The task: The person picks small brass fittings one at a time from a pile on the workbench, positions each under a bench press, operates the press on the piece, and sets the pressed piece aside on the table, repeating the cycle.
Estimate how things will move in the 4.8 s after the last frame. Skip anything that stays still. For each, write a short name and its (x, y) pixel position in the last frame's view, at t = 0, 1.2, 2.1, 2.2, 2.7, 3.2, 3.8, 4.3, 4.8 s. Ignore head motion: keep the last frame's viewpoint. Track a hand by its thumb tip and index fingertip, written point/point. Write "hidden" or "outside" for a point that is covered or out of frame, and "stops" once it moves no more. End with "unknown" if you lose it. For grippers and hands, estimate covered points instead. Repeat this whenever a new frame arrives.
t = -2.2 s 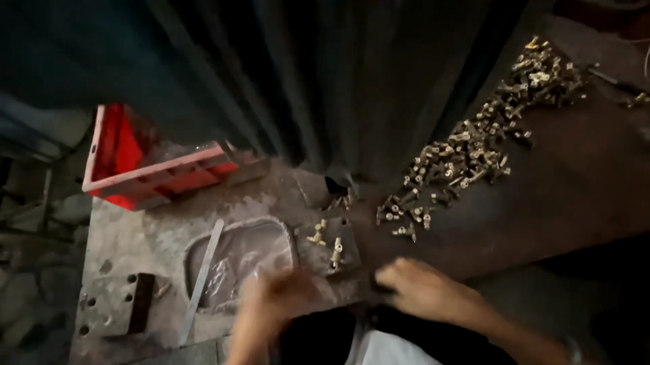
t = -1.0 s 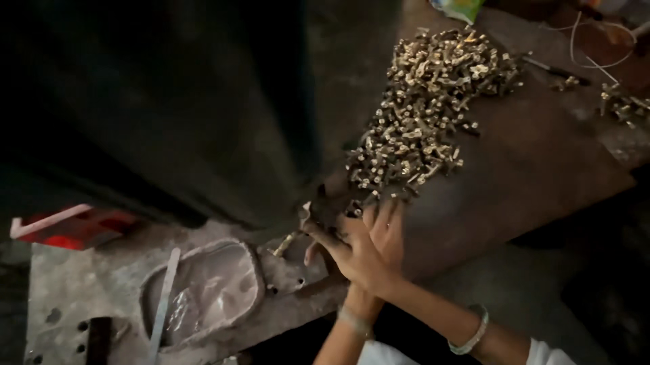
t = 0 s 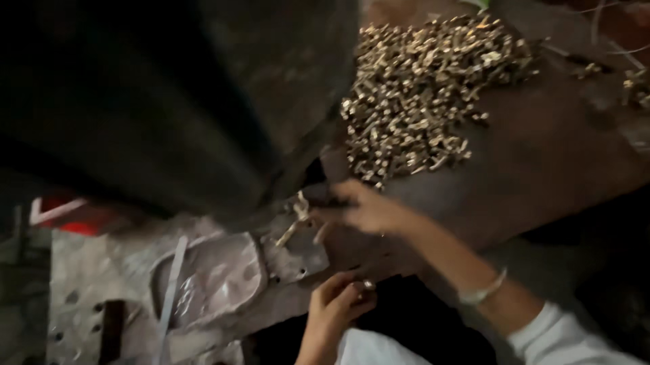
brass valve fitting: (286, 235) (286, 235) (286, 235) (286, 235) (286, 235) (280, 235) (258, 235) (270, 240) (276, 239)
brass valve fitting: (302, 208) (302, 199) (298, 202) (298, 196) (300, 199) (303, 207) (302, 205) (318, 235) hidden
brass valve fitting: (365, 287) (294, 251) (294, 251) (294, 251) (294, 251) (294, 251) (294, 251) (294, 251) (300, 228)
left hand: (355, 270)/(347, 253) (275, 278)/(275, 266) (275, 285)/(273, 278) (284, 282)/(274, 277) (278, 271)/(268, 266) (279, 251)/(269, 238) (250, 252)/(215, 228) (267, 244)/(264, 228) (208, 264)/(194, 239)
right hand: (318, 216)/(305, 210) (308, 209)/(299, 203) (308, 211)/(298, 211) (306, 208)/(296, 203) (308, 209)/(299, 209) (311, 210)/(303, 209) (312, 208)/(304, 208) (333, 250)/(340, 247) (327, 255)/(317, 251)

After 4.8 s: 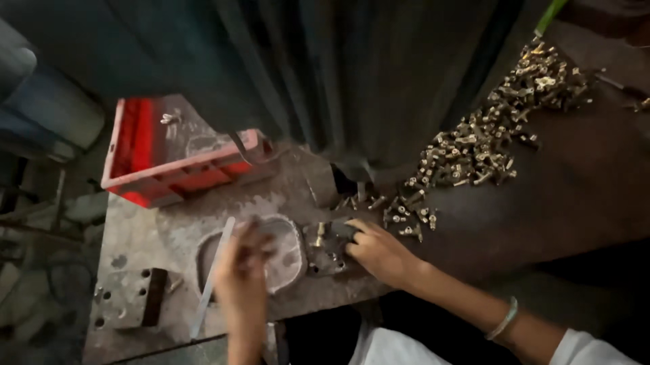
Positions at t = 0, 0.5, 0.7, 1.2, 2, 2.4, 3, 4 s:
brass valve fitting: (345, 227) (357, 203) (360, 214) (353, 204) (353, 200) stops
left hand: (261, 246)/(251, 221) (361, 218)/(339, 192) (339, 230)/(309, 208) (448, 189)/(455, 176) (357, 269)/(362, 247) (341, 253)/(342, 232) (309, 263)/(311, 247) (326, 281)/(319, 274)
right hand: (363, 257)/(355, 253) (370, 224)/(365, 220) (370, 213)/(365, 213) (360, 218)/(351, 207) (369, 211)/(357, 207) (370, 209)/(357, 205) (361, 213)/(354, 206) (358, 209)/(346, 199)

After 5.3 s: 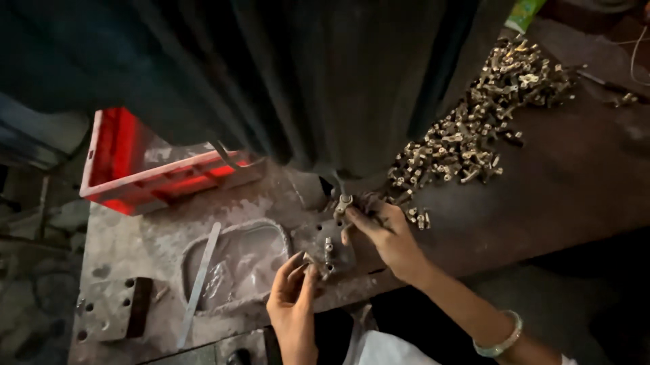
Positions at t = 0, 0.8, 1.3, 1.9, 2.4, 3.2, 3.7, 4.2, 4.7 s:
brass valve fitting: (316, 264) (313, 246) (312, 236) stops
brass valve fitting: (343, 205) (341, 245) hidden hidden hidden hidden hidden hidden hidden
brass valve fitting: (328, 250) hidden hidden (347, 210) (344, 200) (346, 200) (342, 213) (346, 197) (346, 194)
left hand: (314, 270)/(306, 256) (320, 251)/(312, 237) (277, 261)/(274, 247) (319, 227)/(308, 213) (396, 230)/(397, 219) (387, 262)/(388, 255) (345, 274)/(348, 247) (374, 220)/(371, 208) (267, 265)/(267, 251)
right hand: (351, 211)/(343, 213) (359, 257)/(356, 259) (353, 260)/(340, 251) (359, 210)/(352, 211) (342, 208)/(364, 193) (350, 218)/(346, 204) (356, 215)/(346, 206) (353, 211)/(348, 210) (350, 206)/(340, 203)

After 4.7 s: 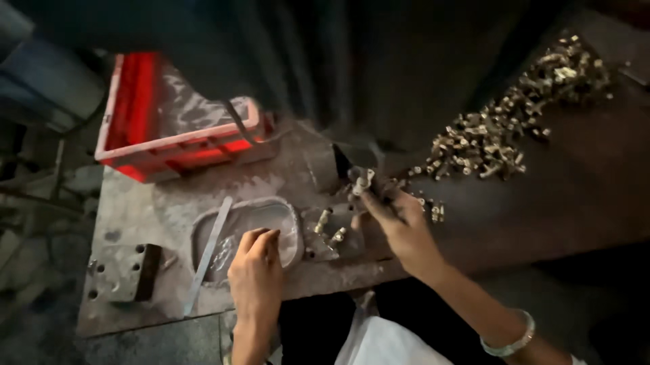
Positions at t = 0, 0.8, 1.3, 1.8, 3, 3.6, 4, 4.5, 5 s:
brass valve fitting: (364, 182) (362, 184) (363, 184) (365, 179) (366, 210) (286, 203) hidden hidden hidden
brass valve fitting: (338, 237) (338, 237) (338, 237) (338, 237) (338, 237) (338, 237) (351, 204) (365, 199) (376, 190)
small brass plug: hidden (317, 245) (329, 240) hidden hidden hidden hidden hidden hidden
left hand: (276, 246)/(276, 232) (308, 260)/(308, 253) (316, 255)/(311, 251) (322, 246)/(318, 236) (339, 232)/(345, 210) (263, 235)/(267, 226) (348, 228)/(344, 209) (365, 237)/(368, 223) (445, 203)/(443, 185)
right hand: (366, 195)/(355, 191) (366, 195)/(354, 191) (365, 193)/(353, 187) (366, 192)/(356, 190) (373, 230)/(366, 216) (388, 265)/(380, 244) (370, 234)/(373, 224) (368, 208)/(359, 209) (364, 206)/(359, 197)

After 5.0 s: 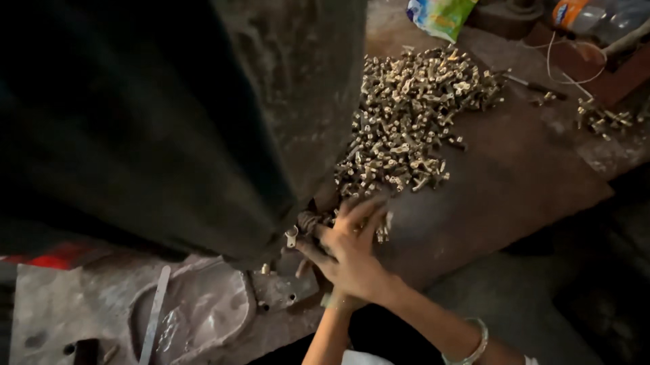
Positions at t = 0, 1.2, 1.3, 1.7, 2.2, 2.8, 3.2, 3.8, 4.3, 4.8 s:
brass valve fitting: (266, 268) (266, 268) (266, 268) (266, 268) (266, 268) (266, 268) (266, 268) (261, 260) (277, 288) (270, 282)
brass valve fitting: (291, 237) (288, 223) (286, 226) (291, 230) (290, 229) (288, 228) (288, 231) (289, 226) (290, 228) (283, 243)
small brass plug: hidden hidden hidden hidden (241, 290) (285, 285) hidden hidden hidden hidden
left hand: (379, 221)/(374, 204) (338, 257)/(337, 249) (343, 275)/(342, 259) (221, 296)/(221, 288) (230, 301)/(232, 290) (285, 297)/(275, 297) (287, 298)/(283, 282) (266, 257)/(248, 243) (272, 296)/(258, 276) (275, 279)/(274, 255)
right hand: (298, 246)/(293, 237) (296, 243)/(290, 238) (292, 244)/(284, 236) (299, 238)/(290, 238) (298, 240)/(289, 237) (296, 237)/(287, 236) (298, 239)/(291, 238) (299, 235)/(289, 231) (300, 235)/(291, 235) (312, 249)/(306, 244)

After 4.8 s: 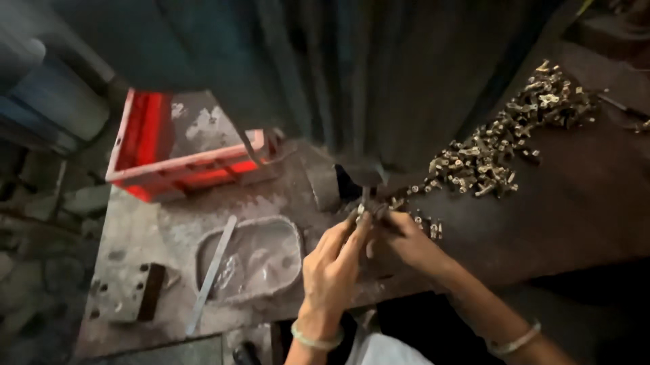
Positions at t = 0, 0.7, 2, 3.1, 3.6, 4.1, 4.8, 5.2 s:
brass valve fitting: (333, 246) (327, 233) (327, 233) (327, 233) (327, 233) (327, 233) (327, 233) (323, 225)
brass valve fitting: (361, 211) (228, 167) hidden hidden hidden hidden hidden hidden
brass valve fitting: (345, 241) (344, 239) (364, 206) (365, 201) (371, 201) (368, 203) (367, 205) (365, 197)
small brass plug: hidden hidden hidden hidden hidden (292, 259) (340, 263) hidden
left hand: (353, 241)/(363, 216) (242, 237)/(225, 217) (421, 254)/(421, 244) (379, 240)/(378, 230) (291, 268)/(297, 250) (286, 264)/(284, 255) (341, 274)/(330, 268) (332, 229)/(314, 224)
right hand: (375, 227)/(370, 222) (386, 269)/(367, 255) (375, 222)/(369, 213) (377, 211)/(368, 210) (372, 218)/(365, 212) stops

